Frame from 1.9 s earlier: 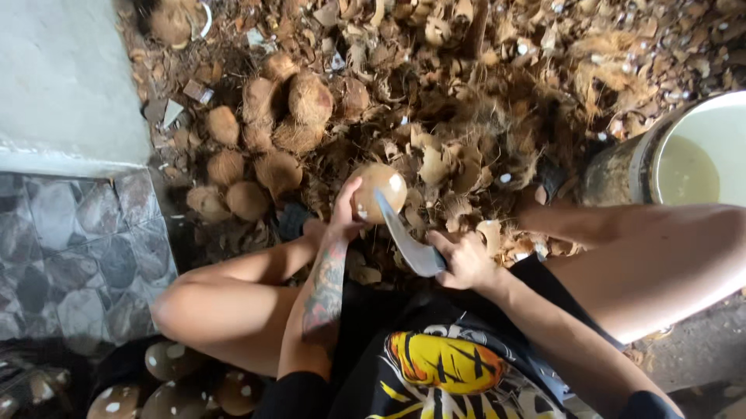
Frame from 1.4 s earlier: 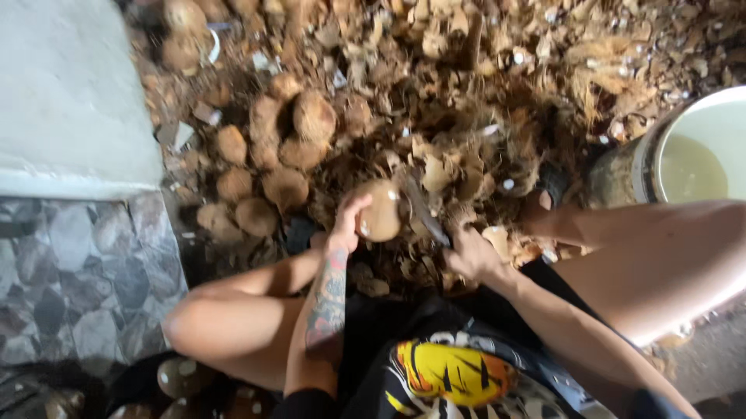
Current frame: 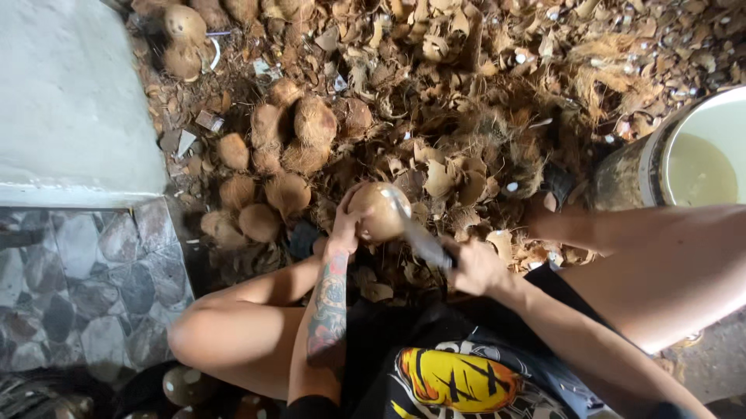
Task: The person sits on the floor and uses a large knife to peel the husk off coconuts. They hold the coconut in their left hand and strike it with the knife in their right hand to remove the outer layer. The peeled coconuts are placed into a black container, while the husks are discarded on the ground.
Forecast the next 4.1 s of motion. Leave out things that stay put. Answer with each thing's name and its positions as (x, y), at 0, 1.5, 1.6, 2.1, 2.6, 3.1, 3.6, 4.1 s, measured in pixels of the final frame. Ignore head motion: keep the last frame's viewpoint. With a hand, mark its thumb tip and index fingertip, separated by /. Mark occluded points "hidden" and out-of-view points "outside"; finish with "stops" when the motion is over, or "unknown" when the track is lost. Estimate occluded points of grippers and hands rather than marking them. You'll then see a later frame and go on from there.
large curved knife: (424, 241) (423, 243) (421, 286) (416, 223) (422, 152) hidden hidden hidden
smooth coconut with white nicks: (380, 212) (366, 208) (373, 209) (368, 208) (356, 213) (238, 236) outside outside
left hand: (379, 216)/(369, 189) (332, 202)/(358, 202) (339, 215)/(361, 217) (351, 199)/(357, 195) (331, 212)/(341, 205) (191, 265)/(186, 237) outside outside/(286, 418)
right hand: (451, 278)/(437, 259) (449, 288)/(447, 264) (444, 308)/(449, 283) (439, 273)/(440, 250) (431, 205)/(440, 179) (242, 264)/(249, 243) outside outside/(294, 416)

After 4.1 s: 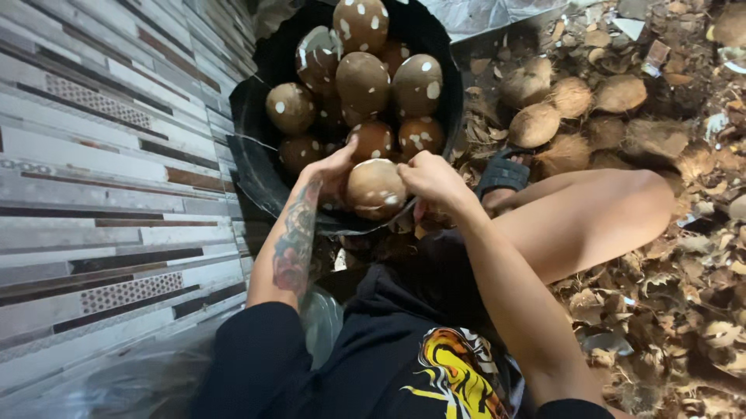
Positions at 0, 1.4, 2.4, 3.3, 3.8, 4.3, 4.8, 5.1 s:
large curved knife: hidden (579, 359) (658, 383) (564, 361) (550, 346) outside (593, 361) outside
smooth coconut with white nicks: (377, 189) (354, 189) (354, 189) (354, 189) (354, 189) hidden hidden hidden
brown fibrous coconut: (535, 125) (538, 128) outside (589, 287) (566, 281) (577, 283) (598, 276) (572, 275)
left hand: (368, 139)/(380, 179) (574, 133)/(524, 113) outside (617, 269)/(604, 280) (602, 270)/(574, 276) (600, 261)/(585, 280) (623, 236)/(620, 254) (592, 250)/(585, 264)
right hand: (392, 176)/(403, 200) (581, 388)/(585, 384) (625, 368)/(599, 380) (537, 367)/(521, 386) (530, 363)/(517, 371) outside (547, 366)/(524, 383) outside

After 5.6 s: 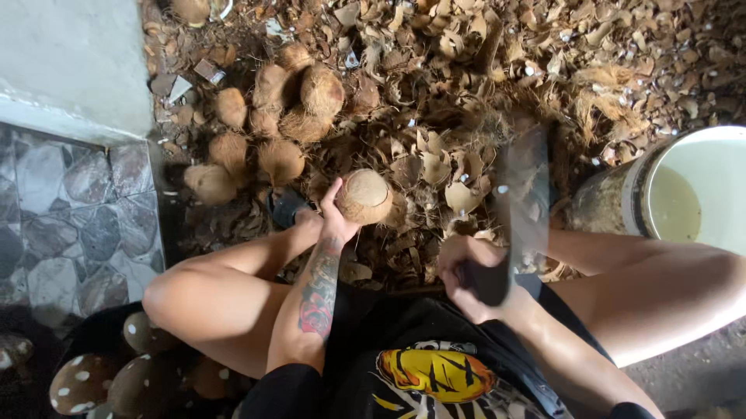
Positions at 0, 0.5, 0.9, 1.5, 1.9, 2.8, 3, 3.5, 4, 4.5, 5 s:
large curved knife: (519, 227) (457, 234) (424, 240) (432, 224) (442, 256) (465, 234) (455, 264) (551, 309) (531, 259) (462, 189) (430, 211)
left hand: (339, 182)/(356, 181) (340, 176)/(356, 174) (349, 168)/(355, 167) (346, 176)/(377, 176) (349, 191)/(355, 186) (345, 172)/(357, 175) (357, 184)/(367, 189) (348, 181)/(364, 186) (354, 183)/(368, 188) (346, 181)/(362, 182) (340, 181)/(362, 185)
right hand: (440, 277)/(438, 280) (439, 276)/(443, 281) (423, 281)/(436, 308) (434, 283)/(444, 305) (426, 284)/(433, 279) (451, 268)/(455, 268) (429, 293)/(431, 271) (438, 269)/(442, 279) (430, 293)/(434, 300) (453, 268)/(461, 256) (439, 280)/(452, 296)

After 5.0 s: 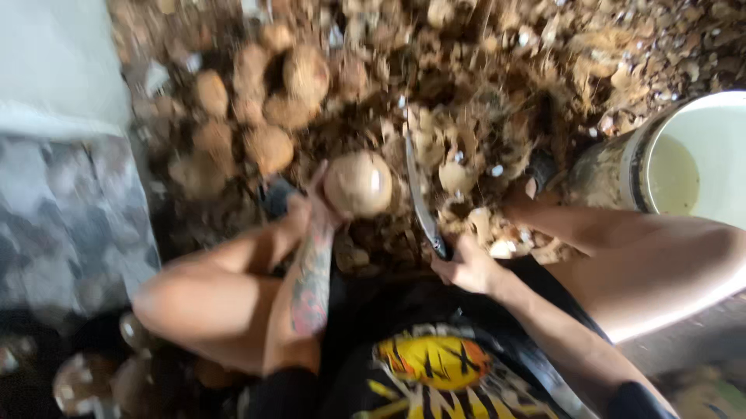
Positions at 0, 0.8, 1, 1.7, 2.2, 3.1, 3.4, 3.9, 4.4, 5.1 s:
large curved knife: (420, 198) (475, 323) (411, 227) (434, 219) (426, 235) (522, 302) (430, 201) (426, 222) (417, 234) (420, 217)
brown fibrous coconut: (358, 185) (354, 191) (353, 193) (344, 168) (359, 181) (359, 186) (358, 178) (364, 182) (363, 182) (366, 188)
left hand: (326, 168)/(349, 171) (326, 176)/(345, 179) (328, 172)/(345, 175) (291, 173)/(322, 164) (334, 173)/(347, 168) (339, 172)/(351, 172) (322, 175)/(343, 165) (335, 167)/(350, 169) (339, 168)/(349, 169) (333, 172)/(343, 175)
right hand: (429, 268)/(443, 283) (410, 301)/(423, 281) (417, 275)/(425, 290) (432, 254)/(427, 261) (417, 253)/(423, 276) (431, 263)/(436, 271) (432, 257)/(448, 285) (422, 263)/(430, 285) (413, 265)/(417, 245) (418, 260)/(431, 280)

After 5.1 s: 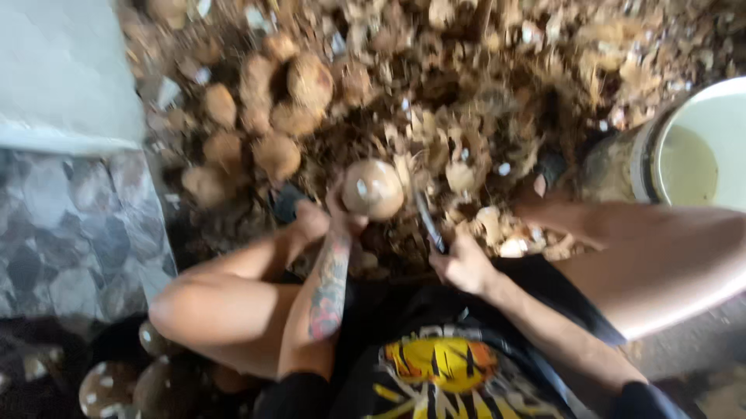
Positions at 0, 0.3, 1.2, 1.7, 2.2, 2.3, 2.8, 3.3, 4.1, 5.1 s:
large curved knife: (425, 216) (491, 318) (443, 202) (442, 242) (431, 229) (445, 220) (442, 241) (412, 215) (456, 213) (420, 217)
left hand: (339, 175)/(349, 178) (323, 178)/(344, 178) (342, 173)/(358, 168) (351, 168)/(362, 167) (352, 171)/(363, 172) (340, 176)/(358, 174) (341, 174)/(356, 173) (342, 172)/(361, 176) (322, 175)/(347, 171) (349, 171)/(366, 173)
right hand: (425, 260)/(439, 279) (431, 270)/(444, 285) (440, 244)/(443, 259) (437, 271)/(447, 293) (423, 262)/(438, 281) (445, 265)/(457, 293) (432, 268)/(445, 297) (423, 273)/(440, 285) (448, 249)/(460, 268) (424, 265)/(435, 275)

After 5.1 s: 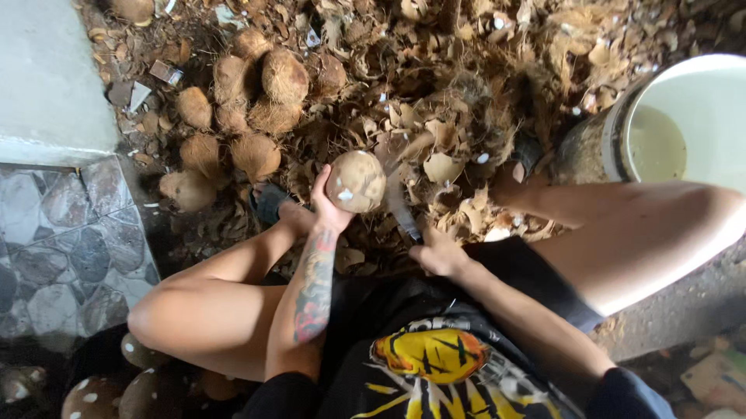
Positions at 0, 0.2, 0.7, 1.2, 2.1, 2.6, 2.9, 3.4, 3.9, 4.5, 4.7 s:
large curved knife: (402, 209) (431, 185) (399, 206) (419, 224) (447, 258) (434, 190) (398, 217) (409, 235) (503, 299) (473, 303) (422, 211)
left hand: (329, 169)/(346, 170) (333, 175)/(353, 178) (329, 172)/(349, 176) (317, 168)/(339, 172) (330, 172)/(344, 175) (325, 166)/(342, 169) (329, 170)/(345, 176) (332, 174)/(355, 183) (326, 177)/(342, 179) (332, 178)/(349, 177) (324, 181)/(339, 169)
right hand: (409, 257)/(420, 266) (430, 229)/(435, 247) (413, 265)/(429, 288) (413, 250)/(428, 273) (426, 315)/(423, 291) (432, 251)/(439, 259) (418, 267)/(429, 269) (425, 265)/(419, 247) (418, 267)/(420, 273) (413, 247)/(422, 264) (422, 253)/(429, 276)

